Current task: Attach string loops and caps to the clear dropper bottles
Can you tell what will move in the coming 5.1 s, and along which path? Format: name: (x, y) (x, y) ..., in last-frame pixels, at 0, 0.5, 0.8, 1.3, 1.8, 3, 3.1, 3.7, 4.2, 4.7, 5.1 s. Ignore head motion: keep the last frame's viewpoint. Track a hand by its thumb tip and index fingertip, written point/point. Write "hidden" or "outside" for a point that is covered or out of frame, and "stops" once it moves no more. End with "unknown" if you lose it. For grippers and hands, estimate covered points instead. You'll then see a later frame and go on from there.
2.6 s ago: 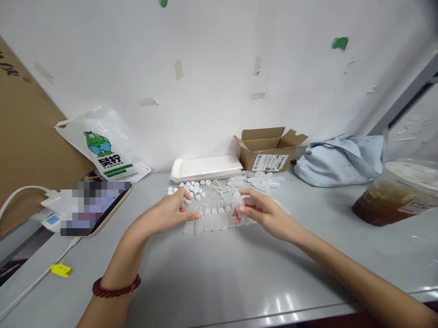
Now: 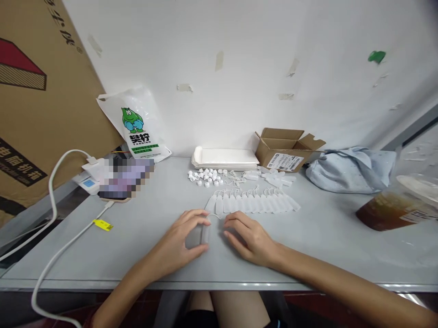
clear dropper bottle: hidden hidden hidden hidden hidden (250, 175) (252, 175) (254, 171) (259, 160) (243, 181) (241, 185)
dropper tip cap with string loop: hidden hidden hidden hidden hidden hidden hidden (213, 166) (223, 166) (233, 178) (238, 178)
left hand: (204, 242)/(211, 227) (206, 244)/(208, 215) (209, 243)/(208, 215) (213, 245)/(211, 221) (213, 249)/(210, 222) (231, 177)/(230, 179) (232, 176)/(232, 177) (215, 167)/(212, 165) (227, 169)/(222, 167) (236, 174)/(235, 174) (240, 177)/(239, 182)
right hand: (230, 235)/(223, 231) (231, 231)/(227, 231) (232, 229)/(228, 230) (225, 233)/(217, 228) (228, 233)/(214, 225) (259, 176)/(252, 173) (260, 177)/(253, 175) (261, 173)/(260, 173) (262, 159)/(254, 157) (249, 181)/(243, 180) (244, 192)/(239, 179)

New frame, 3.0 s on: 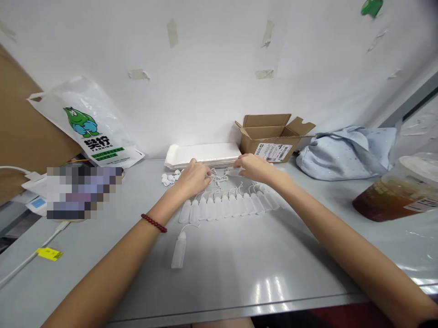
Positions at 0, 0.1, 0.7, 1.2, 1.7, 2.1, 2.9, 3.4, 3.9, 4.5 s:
clear dropper bottle: (233, 171) (235, 171) (237, 167) (238, 154) (215, 183) (214, 188) (215, 187) (217, 192) (221, 190) (212, 216)
dropper tip cap with string loop: hidden hidden (183, 168) (190, 168) (204, 180) (208, 181) (212, 177) (216, 186) (217, 184) (211, 201)
left hand: (209, 177)/(211, 178) (211, 175)/(212, 176) (184, 168)/(183, 167) (194, 171)/(192, 169) (205, 176)/(206, 175) (209, 179)/(210, 185) (216, 181)/(216, 183) (221, 185)/(215, 191) (218, 186)/(218, 192) (215, 229)/(219, 201)
right hand: (243, 171)/(236, 169) (245, 172)/(237, 171) (245, 169)/(244, 168) (240, 153)/(232, 151) (220, 183)/(217, 181) (217, 196)/(212, 180) (219, 193)/(214, 180) (216, 195)/(215, 187) (217, 190)/(219, 185) (209, 205)/(209, 209)

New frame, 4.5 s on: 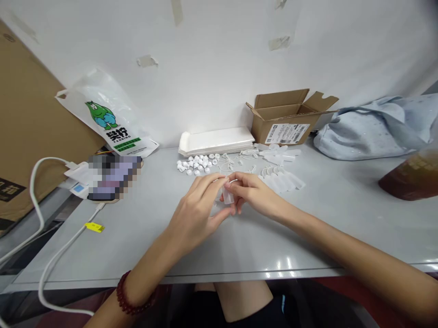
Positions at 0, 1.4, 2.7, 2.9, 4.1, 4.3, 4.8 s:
clear dropper bottle: (228, 195) (215, 230) (212, 225) stops
dropper tip cap with string loop: (227, 181) (215, 217) (210, 212) stops
dropper tip cap with string loop: hidden hidden hidden hidden hidden (229, 161) (215, 144)
left hand: (232, 206)/(234, 181) (206, 243)/(204, 211) (208, 235)/(203, 215) (207, 235)/(204, 216) (229, 164)/(232, 168) (225, 162)/(229, 166) (216, 144)/(219, 144)
right hand: (225, 185)/(225, 188) (219, 253)/(221, 232) (206, 252)/(219, 222) (205, 252)/(222, 225) (277, 159)/(273, 157) stops

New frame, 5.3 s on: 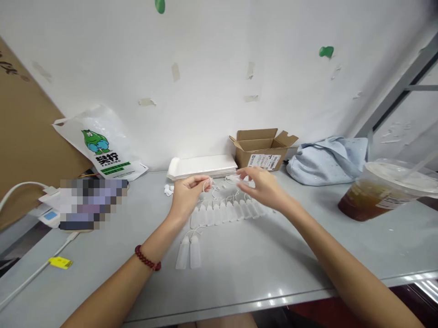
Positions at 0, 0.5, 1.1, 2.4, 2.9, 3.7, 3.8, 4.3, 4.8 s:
clear dropper bottle: (242, 183) (221, 190) (224, 192) (221, 192) (221, 194) (217, 212) (215, 219) (206, 262) (206, 255)
dropper tip cap with string loop: (209, 181) (212, 185) (220, 187) (218, 188) (217, 189) (216, 200) (214, 205) (207, 246) (207, 241)
left hand: (212, 179)/(210, 179) (214, 185)/(215, 186) (218, 189)/(221, 189) (217, 188)/(218, 190) (219, 188)/(218, 191) (216, 223)/(219, 202) (213, 227)/(217, 208) (206, 271)/(212, 246) (204, 267)/(211, 245)
right hand: (241, 183)/(238, 177) (224, 195)/(218, 189) (225, 194)/(217, 188) (223, 195)/(213, 186) (221, 196)/(215, 187) (212, 203)/(214, 206) (209, 208)/(212, 211) (209, 252)/(223, 269) (212, 277)/(225, 269)

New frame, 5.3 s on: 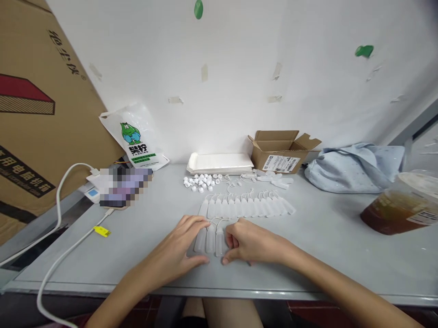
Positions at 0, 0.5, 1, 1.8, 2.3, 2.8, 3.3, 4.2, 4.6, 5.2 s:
clear dropper bottle: hidden hidden hidden hidden hidden hidden hidden (246, 172) (246, 172) (234, 185)
dropper tip cap with string loop: hidden hidden hidden hidden hidden (225, 167) (208, 169) (211, 172) (210, 172) (223, 179)
left hand: (204, 255)/(212, 228) (205, 253)/(211, 227) (207, 247)/(210, 224) (229, 181)/(234, 183) (239, 183)/(244, 184) (228, 166)/(226, 166) (210, 173)/(208, 169) (214, 175)/(213, 172) (214, 174)/(212, 171) (225, 180)/(226, 177)
right hand: (223, 267)/(233, 253) (216, 267)/(224, 247) (223, 264)/(229, 246) (259, 174)/(253, 174) (251, 175)/(245, 174) (253, 175)/(249, 175) (252, 177)/(248, 176) (251, 174)/(247, 169) (252, 172)/(246, 171) (236, 182)/(237, 184)

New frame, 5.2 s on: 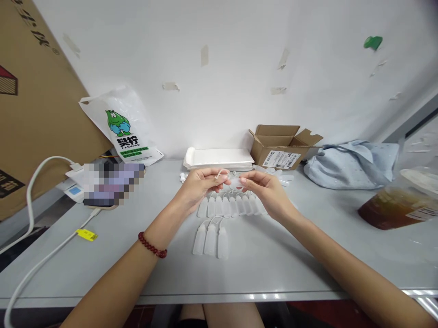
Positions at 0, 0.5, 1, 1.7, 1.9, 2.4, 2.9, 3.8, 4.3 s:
clear dropper bottle: (237, 181) (241, 186) (242, 189) (241, 189) (241, 189) (244, 186) (244, 198) (231, 244) (231, 239)
dropper tip cap with string loop: (226, 175) (234, 182) (237, 186) (237, 186) (238, 186) (242, 180) (243, 187) (232, 228) (229, 226)
left hand: (228, 176)/(228, 173) (238, 184)/(239, 181) (242, 188)/(241, 184) (243, 188)/(239, 188) (240, 184)/(239, 189) (245, 192)/(247, 180) (247, 207)/(252, 187) (232, 257)/(237, 237) (218, 266)/(217, 223)
right hand: (240, 179)/(240, 181) (246, 181)/(244, 184) (246, 182)/(243, 189) (241, 192)/(233, 187) (240, 191)/(236, 185) (246, 184)/(238, 186) (243, 187)/(237, 191) (244, 251)/(245, 244) (240, 247)/(241, 243)

